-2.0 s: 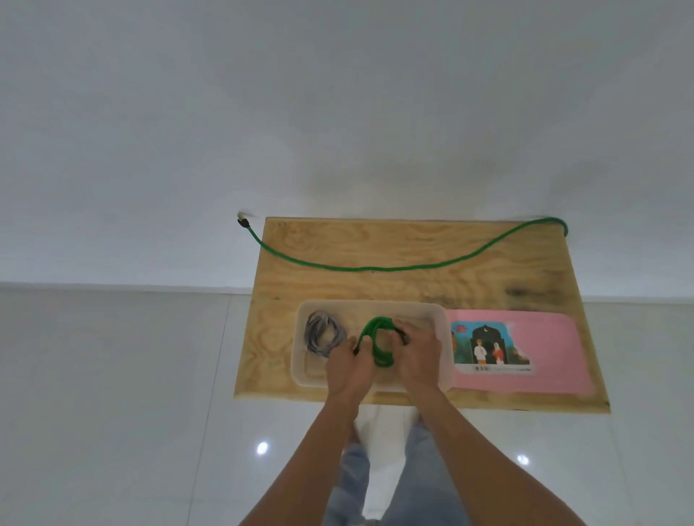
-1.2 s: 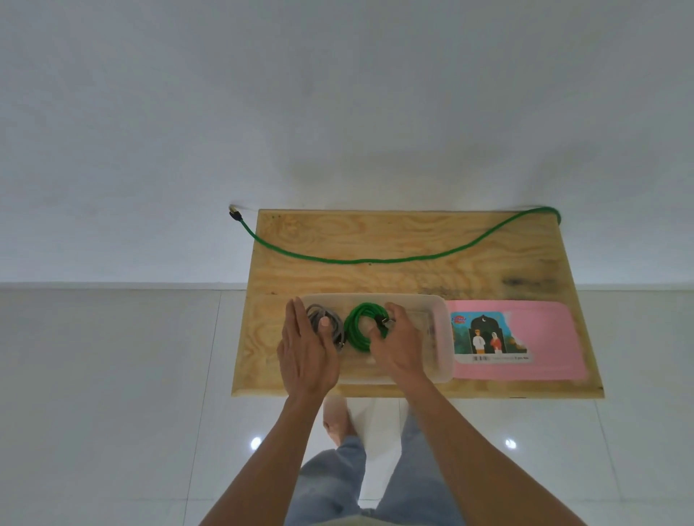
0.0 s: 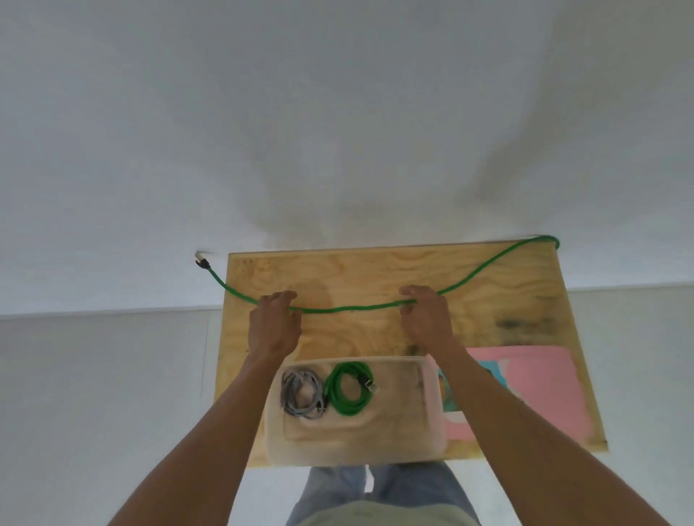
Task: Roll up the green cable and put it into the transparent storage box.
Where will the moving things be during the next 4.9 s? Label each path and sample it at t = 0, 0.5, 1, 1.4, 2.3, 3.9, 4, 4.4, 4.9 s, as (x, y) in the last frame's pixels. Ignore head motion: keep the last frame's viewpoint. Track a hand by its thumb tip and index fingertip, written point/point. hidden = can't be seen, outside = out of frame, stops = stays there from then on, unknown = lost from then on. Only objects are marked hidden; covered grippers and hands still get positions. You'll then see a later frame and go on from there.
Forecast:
green cable with black plugs: (385, 305) (387, 318) (407, 271) (454, 170) outside outside outside outside outside
left hand: (297, 312)/(293, 293) (299, 333)/(295, 325) (285, 318)/(286, 319) (306, 256)/(311, 258) (629, 212)/(648, 224) unknown
right hand: (408, 308)/(401, 294) (421, 316)/(431, 314) (438, 275)/(450, 279) (511, 193)/(522, 194) outside outside outside outside outside

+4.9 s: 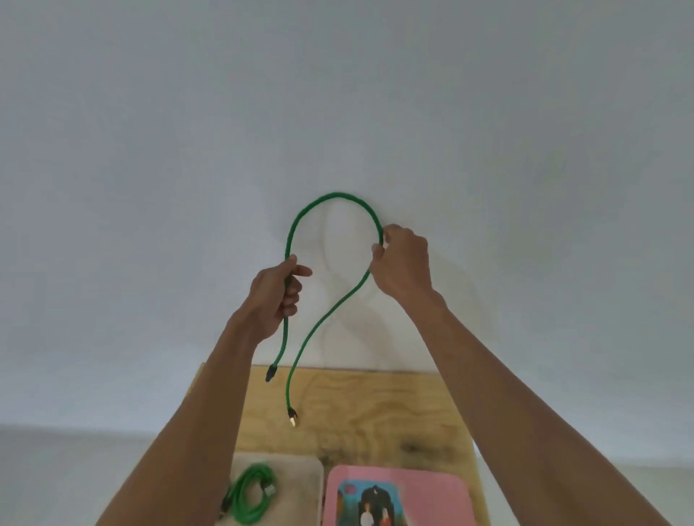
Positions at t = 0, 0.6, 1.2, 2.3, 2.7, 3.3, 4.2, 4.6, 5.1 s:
green cable with black plugs: (347, 196) (241, 240) (214, 240) (172, 269) (148, 230) (166, 211) (153, 215) (146, 198) (155, 242)
left hand: (297, 260)/(313, 276) (170, 264)/(191, 272) (152, 303)/(169, 332) (145, 203)/(167, 206) (137, 195)/(171, 254) (162, 177)/(177, 172) (145, 172)/(154, 195) (158, 166)/(176, 174) (137, 189)/(163, 242)
right hand: (384, 240)/(385, 236) (158, 356)/(162, 362) (165, 269)/(139, 253) (172, 276)/(172, 269) (144, 210)/(150, 196) (189, 238)/(181, 250) (183, 214)/(166, 219) (170, 256)/(171, 254) (164, 209)/(171, 203)

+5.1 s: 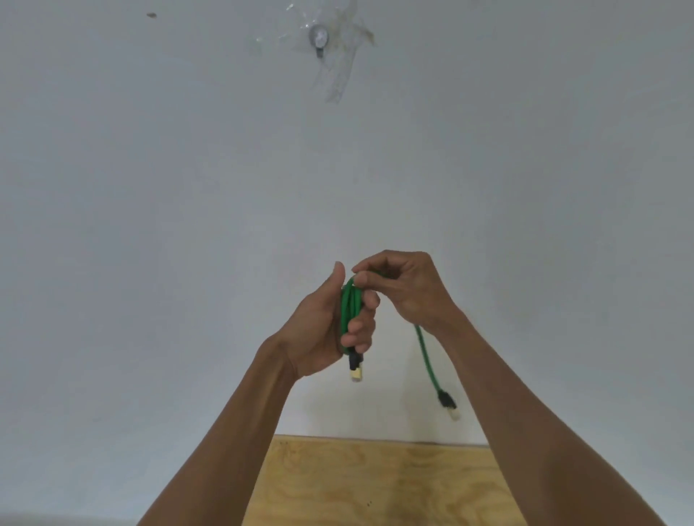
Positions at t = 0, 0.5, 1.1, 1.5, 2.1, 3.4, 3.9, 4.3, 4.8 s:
green cable with black plugs: (351, 309) (339, 280) (352, 318) (351, 310) (353, 295) (328, 291) (327, 283) (318, 296) (318, 307)
left hand: (345, 262)/(376, 309) (350, 248)/(361, 253) (343, 256)/(369, 320) (368, 255)/(359, 321) (380, 252)/(347, 301) (301, 248)/(323, 287) (302, 245)/(329, 281) (283, 254)/(310, 287) (285, 266)/(310, 300)
right hand: (356, 279)/(356, 273) (347, 324)/(337, 343) (354, 284)/(361, 283) (364, 271)/(364, 289) (368, 257)/(368, 275) (338, 286)/(344, 272) (338, 277)/(343, 283) (316, 286)/(328, 271) (312, 305)/(319, 290)

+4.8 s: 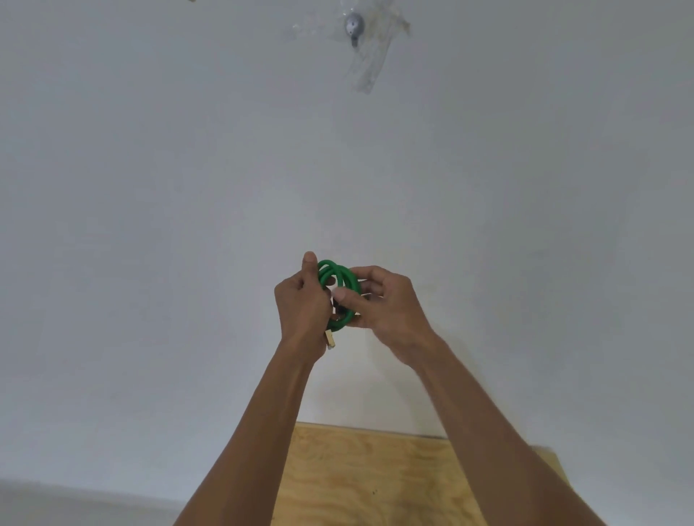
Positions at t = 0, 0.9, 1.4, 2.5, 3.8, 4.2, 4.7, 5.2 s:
green cable with black plugs: (339, 294) (356, 313) (344, 343) (371, 451) outside outside outside outside
left hand: (309, 252)/(332, 287) (361, 272)/(354, 303) (365, 321)/(354, 333) (345, 420)/(369, 432) outside/(299, 524) outside/(299, 525) outside/(299, 525) (378, 509)/(360, 489)
right hand: (335, 292)/(342, 278) (352, 312)/(345, 301) (364, 317)/(392, 350) (382, 449)/(389, 425) outside outside outside outside

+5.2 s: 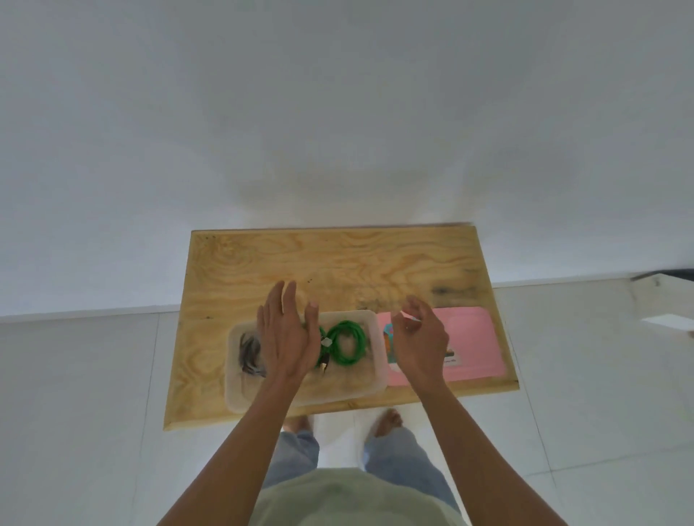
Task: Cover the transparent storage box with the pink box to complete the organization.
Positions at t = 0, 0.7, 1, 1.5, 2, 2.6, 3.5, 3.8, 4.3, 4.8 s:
pink lid with picture: (455, 345) (455, 345) (443, 341) (459, 332) (435, 310) (307, 363) (307, 352) (306, 351) (313, 285) (314, 240)
left hand: (311, 300)/(291, 285) (450, 348)/(421, 324) (450, 346)/(403, 318) (466, 336)/(403, 308) (432, 309)/(369, 269) (298, 365)/(236, 334) (295, 355)/(239, 323) (295, 354)/(245, 321) (300, 288)/(264, 264) (300, 238)/(267, 215)
right hand: (399, 313)/(408, 297) (485, 337)/(499, 311) (472, 340)/(490, 308) (483, 326)/(501, 299) (468, 301)/(492, 275) (347, 353)/(372, 320) (347, 346)/(371, 317) (333, 355)/(361, 317) (332, 287)/(360, 262) (333, 243)/(358, 219)

